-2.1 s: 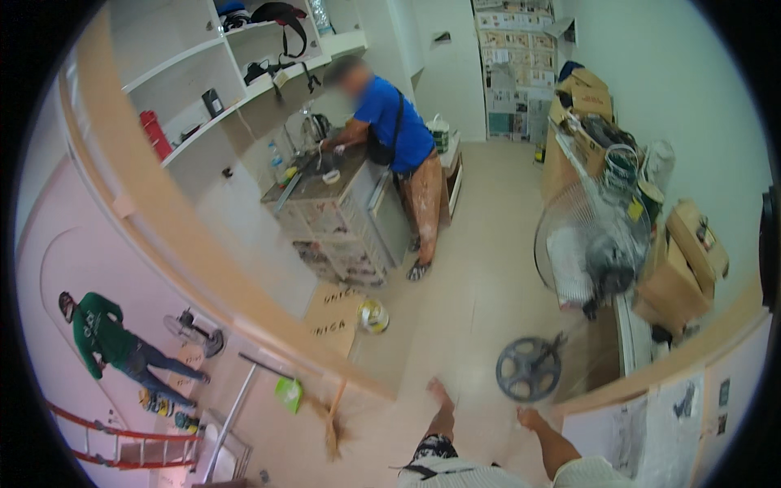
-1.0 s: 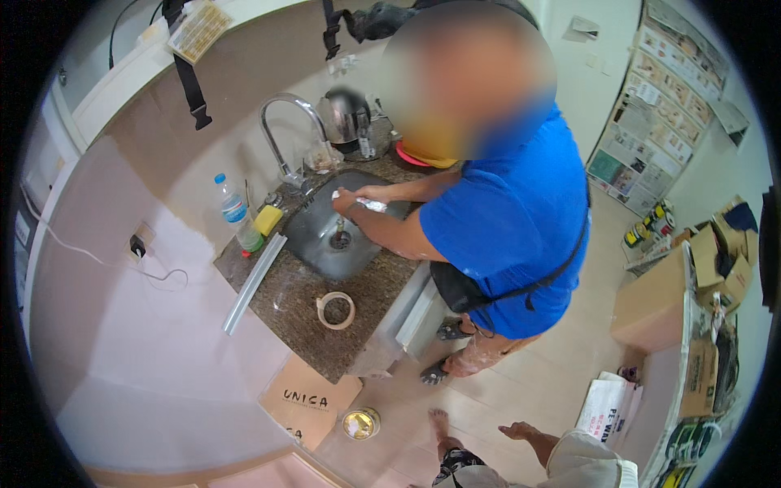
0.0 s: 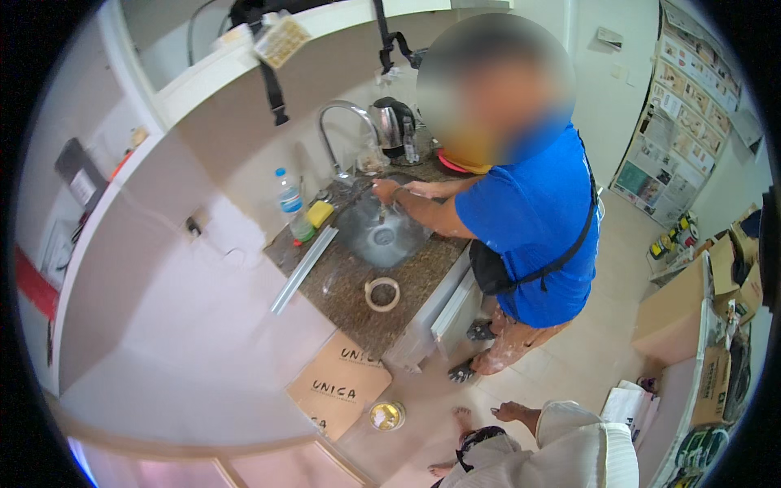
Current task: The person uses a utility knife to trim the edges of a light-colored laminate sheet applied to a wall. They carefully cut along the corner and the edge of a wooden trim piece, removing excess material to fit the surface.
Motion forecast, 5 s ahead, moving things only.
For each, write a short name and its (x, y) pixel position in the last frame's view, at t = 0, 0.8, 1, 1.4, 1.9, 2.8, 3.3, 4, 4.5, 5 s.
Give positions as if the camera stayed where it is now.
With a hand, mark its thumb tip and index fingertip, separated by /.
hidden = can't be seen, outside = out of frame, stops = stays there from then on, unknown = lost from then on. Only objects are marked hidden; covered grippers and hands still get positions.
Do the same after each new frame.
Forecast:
right hand: (489, 413)/(502, 412) (418, 451)/(422, 443) (403, 456)/(404, 449) (378, 455)/(377, 443) outside outside outside unknown

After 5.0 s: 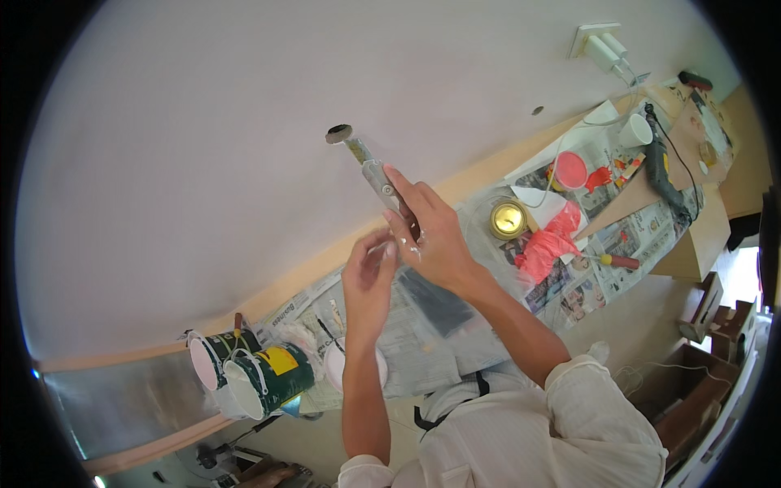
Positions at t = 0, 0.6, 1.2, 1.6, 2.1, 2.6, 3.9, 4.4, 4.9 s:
silver metal utility knife: (388, 193) (374, 176) (367, 180) (362, 185) (357, 190) (354, 196) (363, 192) (360, 190) (360, 181)
left hand: (389, 249)/(388, 232) (366, 172)/(389, 173) (359, 177)/(382, 185) (355, 178)/(376, 189) (351, 179)/(364, 199) (350, 177)/(356, 206) (355, 165)/(365, 208) (351, 165)/(357, 202) (356, 160)/(378, 192)
right hand: (391, 216)/(388, 165) (392, 228)/(377, 167) (375, 227)/(371, 166) (367, 224)/(370, 166) (356, 229)/(368, 173) (350, 239)/(360, 187) (368, 225)/(368, 174) (358, 221)/(364, 174) (367, 240)/(368, 165)

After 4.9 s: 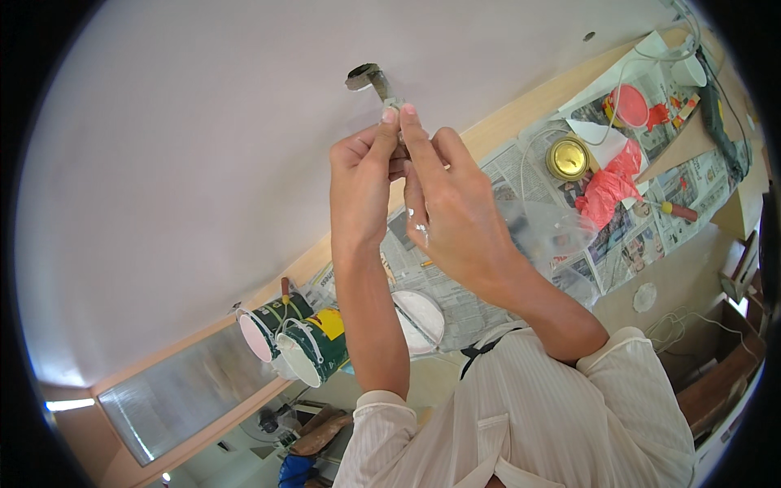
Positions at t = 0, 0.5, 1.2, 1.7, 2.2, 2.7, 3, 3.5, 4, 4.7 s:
silver metal utility knife: (398, 129) (399, 144) (487, 177) (543, 188) (560, 204) (527, 292) (508, 349) (538, 374) (544, 385) (501, 366)
left hand: (388, 105)/(421, 139) (385, 111)/(403, 154) (365, 135)/(342, 90) (402, 137)/(358, 85) (391, 158)/(374, 116) (432, 346)/(431, 345) (474, 363)/(471, 361) (509, 398)/(508, 395) (502, 412)/(501, 411) (438, 412)/(439, 410)
right hand: (415, 198)/(405, 109) (400, 185)/(405, 113) (481, 204)/(483, 155) (540, 218)/(545, 170) (555, 232)/(553, 190) (523, 296)/(526, 285) (500, 355)/(504, 347) (543, 381)/(543, 372) (548, 388)/(546, 381) (496, 372)/(503, 362)

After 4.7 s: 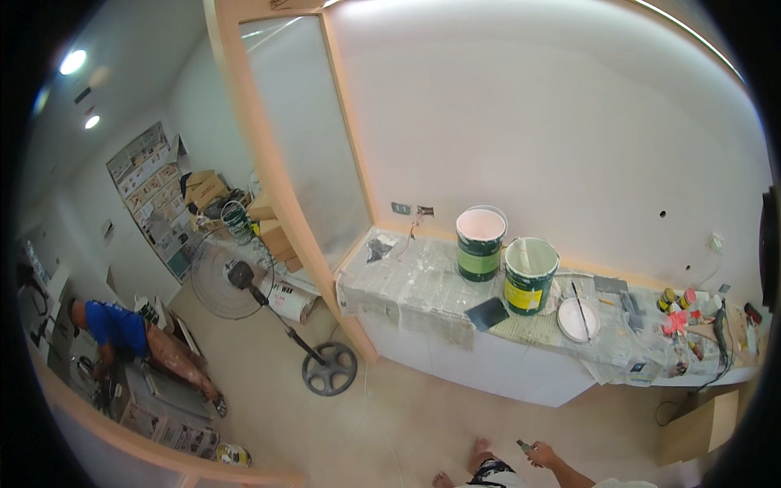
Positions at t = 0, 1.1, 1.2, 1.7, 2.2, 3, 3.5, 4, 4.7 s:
silver metal utility knife: (530, 450) (384, 129) (372, 98) (363, 62) (360, 60) (359, 60) (359, 63) stops
left hand: (389, 475)/(388, 474) (369, 287)/(369, 282) (373, 265)/(373, 260) (382, 261)/(382, 258) stops
right hand: (525, 453)/(529, 451) (386, 136)/(384, 125) (375, 104)/(371, 92) (369, 64)/(362, 57) (362, 63)/(359, 58) (361, 63)/(359, 58) (363, 66)/(359, 62) (365, 70)/(361, 66) (365, 72)/(361, 69)

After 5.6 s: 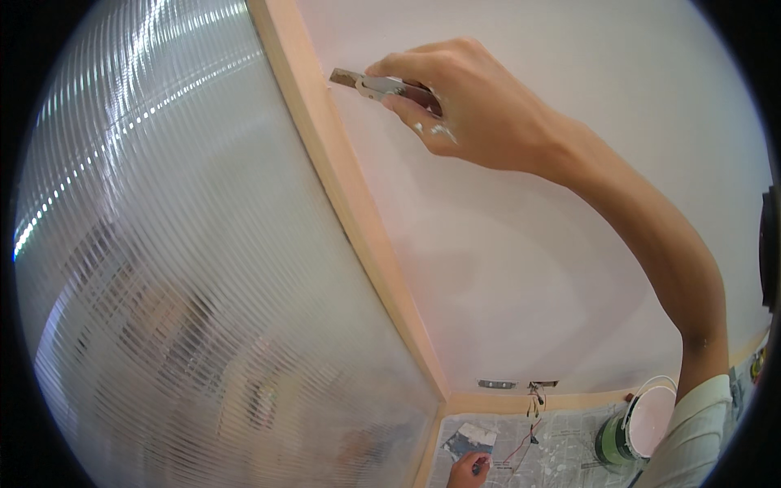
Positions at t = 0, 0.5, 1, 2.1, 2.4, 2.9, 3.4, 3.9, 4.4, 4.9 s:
silver metal utility knife: (389, 89) (393, 88) (398, 127) (388, 133) (412, 136) (418, 144) (422, 138) (434, 153) (450, 178) (439, 168)
left hand: (486, 465)/(486, 459) (487, 465)/(486, 458) (486, 463)/(486, 457) (390, 263)/(356, 215) (401, 248)/(374, 206) (409, 244)/(392, 203) (411, 241)/(394, 200) (414, 236)/(401, 197) stops
right hand: (398, 108)/(380, 91) (404, 107)/(387, 92) (398, 143)/(389, 119) (382, 136)/(358, 107) (411, 141)/(392, 114) (418, 151)/(402, 126) (418, 144)/(404, 116) (429, 154)/(418, 131) (444, 174)/(432, 155) (439, 168)/(431, 153)

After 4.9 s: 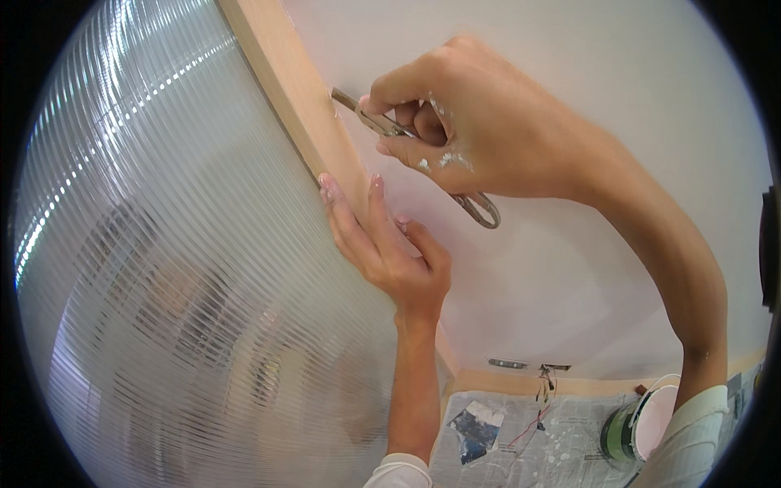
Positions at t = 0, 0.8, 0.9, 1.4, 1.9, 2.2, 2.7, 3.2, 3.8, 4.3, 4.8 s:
silver metal utility knife: (412, 144) (404, 138) (405, 139) (415, 163) (438, 182) (419, 170) (425, 188) (412, 187) (422, 203) (425, 196) (416, 197)
left hand: (396, 221)/(374, 175) (391, 223)/(365, 178) (391, 225)/(365, 178) (388, 230)/(363, 183) (387, 229)/(360, 182) (390, 222)/(358, 178) (384, 227)/(358, 185) (378, 235)/(350, 188) (374, 234)/(348, 187) (374, 236)/(349, 187) (369, 241)/(345, 189)
right hand: (413, 144)/(401, 124) (405, 128)/(435, 121) (406, 132)/(424, 120) (415, 162)/(409, 144) (434, 180)/(420, 156) (415, 175)/(400, 146) (419, 193)/(402, 166) (410, 190)/(394, 167) (421, 201)/(413, 186) (423, 197)/(416, 179) (417, 201)/(404, 180)

